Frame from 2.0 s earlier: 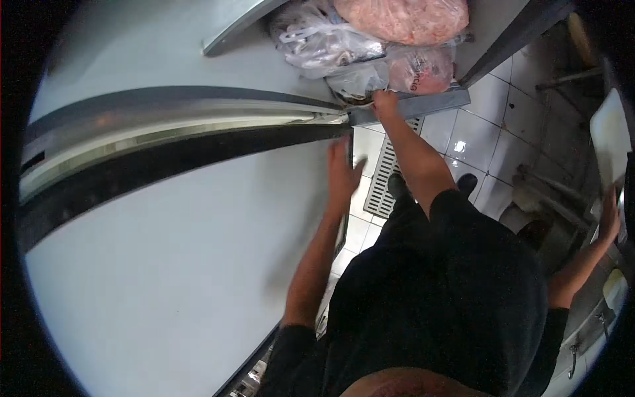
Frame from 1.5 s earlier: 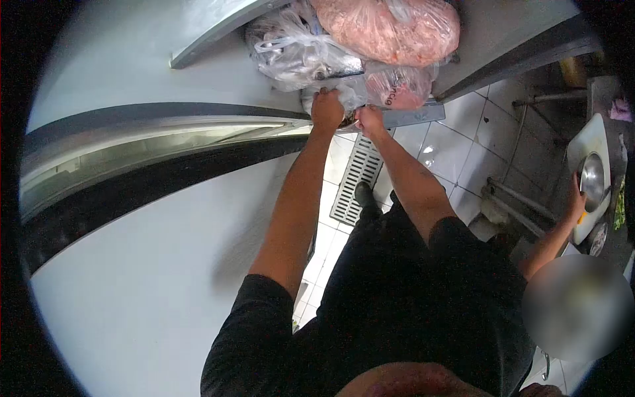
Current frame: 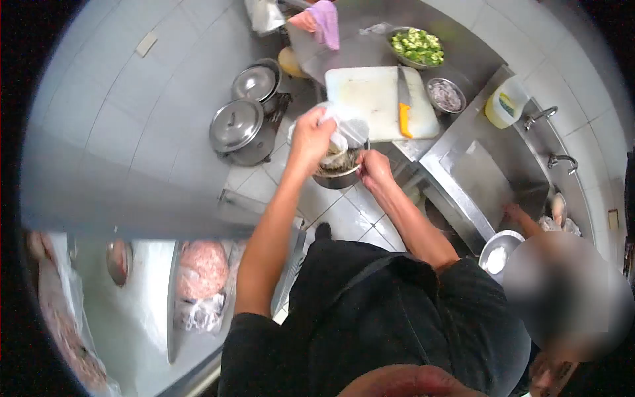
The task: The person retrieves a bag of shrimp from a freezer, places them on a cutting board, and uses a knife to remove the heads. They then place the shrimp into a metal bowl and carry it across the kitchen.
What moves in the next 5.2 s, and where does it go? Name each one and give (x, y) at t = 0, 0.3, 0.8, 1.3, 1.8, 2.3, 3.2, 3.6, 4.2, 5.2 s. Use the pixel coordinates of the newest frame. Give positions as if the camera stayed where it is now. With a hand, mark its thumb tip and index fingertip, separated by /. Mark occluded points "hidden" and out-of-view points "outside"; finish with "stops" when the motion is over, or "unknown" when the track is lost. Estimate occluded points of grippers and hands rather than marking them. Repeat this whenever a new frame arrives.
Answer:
metal bowl of shrimp: (336, 167) (350, 87) (368, 45) (364, 42) stops
white plastic bag of shrimp: (339, 137) (354, 49) (369, 15) (370, 11) (371, 5) (367, 9) (385, 10) (383, 9) (375, 24) (362, 78)
left hand: (331, 123)/(336, 116) (345, 27)/(351, 27) outside outside outside outside outside outside outside (369, 81)/(370, 69)
right hand: (358, 157)/(359, 157) (372, 88)/(373, 88) (372, 51)/(374, 50) (406, 77)/(406, 78) (469, 125)/(469, 126) (484, 133)/(483, 132) (431, 87)/(428, 89) (396, 55)/(396, 60) (391, 50)/(393, 52) (382, 99)/(384, 98)

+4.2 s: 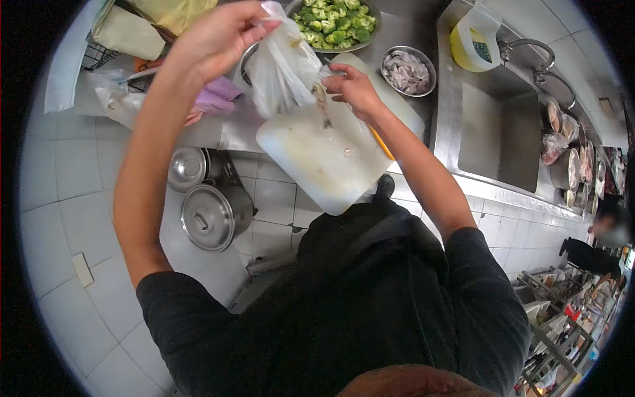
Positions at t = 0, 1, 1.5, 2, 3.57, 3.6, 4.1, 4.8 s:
white plastic bag of shrimp: (284, 67) (301, 117) (306, 126) (299, 123) (305, 115) stops
small metal bowl of squid pieces: (408, 70) (408, 70) (408, 70) (408, 70) (533, 183) (539, 193) (580, 228) (590, 201)
left hand: (261, 7)/(271, 9) (327, 142)/(317, 123) (319, 172)/(319, 166) (286, 143)/(282, 139) (487, 150)/(482, 147) (492, 150)/(487, 147) (548, 99)/(536, 81) (534, 72)/(525, 74)
right hand: (326, 77)/(326, 74) (345, 130)/(344, 125) (316, 147)/(313, 141) (315, 94)/(314, 88) (539, 202)/(535, 202) (544, 210)/(540, 210) (575, 237)/(574, 235) (592, 213)/(590, 212)

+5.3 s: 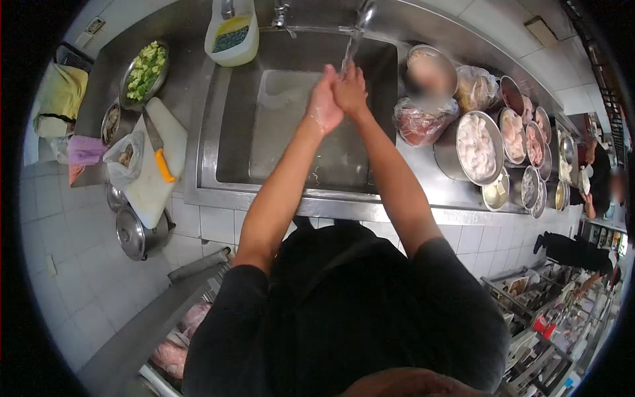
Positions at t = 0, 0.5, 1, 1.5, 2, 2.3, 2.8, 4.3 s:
white plastic bag of shrimp: (124, 157) (124, 157) (124, 157) (124, 157) (127, 158) (132, 154) (135, 155) (137, 130)
knife with orange handle: (158, 147) (158, 147) (158, 147) (158, 147) (158, 147) (154, 143) (166, 154) (151, 178)
metal faucet with tap handle: (365, 14) (365, 14) (357, 15) (357, 18) (350, 14) stops
left hand: (334, 68)/(354, 69) (338, 86)/(343, 87) (340, 95)/(338, 93) (147, 145)/(146, 144) (106, 169)/(100, 177) (114, 158)/(116, 160) (121, 149)/(121, 150) (141, 173)/(144, 171)
right hand: (325, 76)/(349, 64) (328, 90)/(328, 79) (340, 43)/(351, 26) (354, 37)/(365, 37) (153, 163)/(155, 151) (152, 174)/(154, 158) (154, 169)/(162, 161) (141, 206)/(148, 197)

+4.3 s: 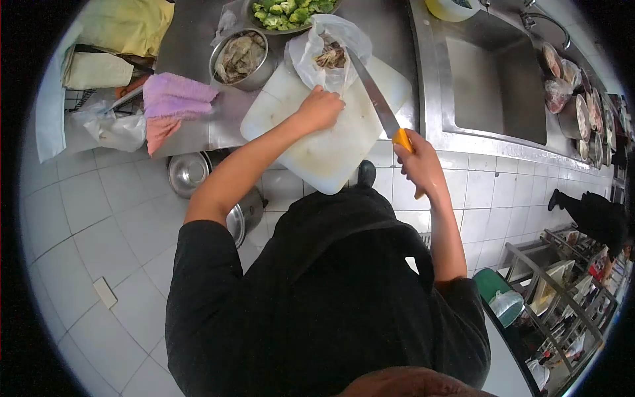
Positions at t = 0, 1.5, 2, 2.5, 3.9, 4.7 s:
knife with orange handle: (385, 114) (436, 139) (415, 145) (411, 156) (387, 143) (347, 194)
single raw shrimp: hidden hidden (318, 102) (306, 105) (289, 136) (302, 137)
left hand: (332, 112)/(335, 111) (312, 47)/(313, 24) (310, 101)/(296, 101) (305, 109)/(290, 107) (256, 142)/(253, 138) (304, 148)/(300, 136)
right hand: (401, 147)/(401, 137) (448, 173)/(448, 161) (437, 181)/(437, 164) (431, 187)/(431, 173) (364, 208)/(368, 196) (365, 227)/(373, 222)

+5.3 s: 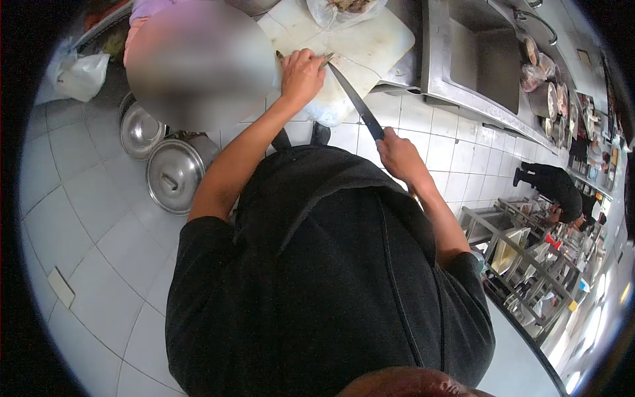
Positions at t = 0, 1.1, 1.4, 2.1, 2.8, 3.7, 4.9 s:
knife with orange handle: (361, 109) (396, 101) (380, 106) (378, 103) (374, 103) (366, 97) (354, 109)
left hand: (325, 69)/(324, 61) (316, 42)/(325, 35) (329, 52)/(343, 54) (335, 48)/(337, 40) (338, 51)/(339, 39) (318, 71)/(310, 59) unknown
right hand: (380, 142)/(386, 140) (415, 128)/(418, 134) (404, 121)/(408, 139) (399, 116)/(399, 129) (392, 115)/(394, 127) (382, 111)/(385, 127) (362, 123)/(362, 136)

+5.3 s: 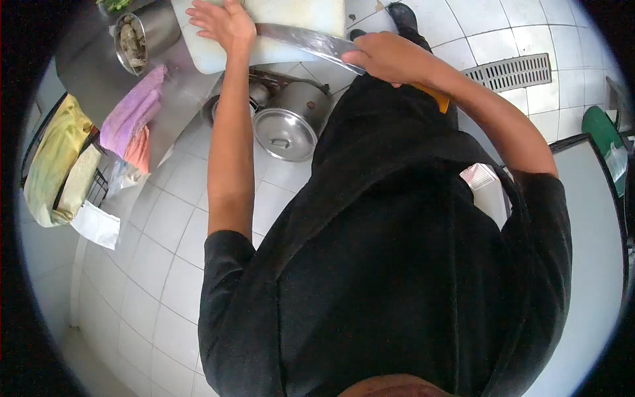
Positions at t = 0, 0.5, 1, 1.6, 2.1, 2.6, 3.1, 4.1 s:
knife with orange handle: (322, 45) (323, 42) (318, 48) (317, 52) (317, 58) (326, 72) (354, 10) outside
single raw shrimp: hidden (245, 17) (244, 15) (239, 13) (236, 14) (227, 9) (211, 21) (169, 52)
left hand: outside/(192, 8) (215, 4)/(187, 11) (216, 5)/(191, 11) (210, 5)/(182, 22) (208, 5)/(182, 26) (196, 13)/(176, 34) (225, 28)/(201, 32) outside
right hand: (345, 57)/(367, 64) (351, 50)/(378, 61) (342, 62)/(363, 69) (340, 65)/(362, 71) (341, 71)/(364, 78) (362, 86)/(385, 83) (413, 39)/(444, 58) (402, 3)/(428, 23)

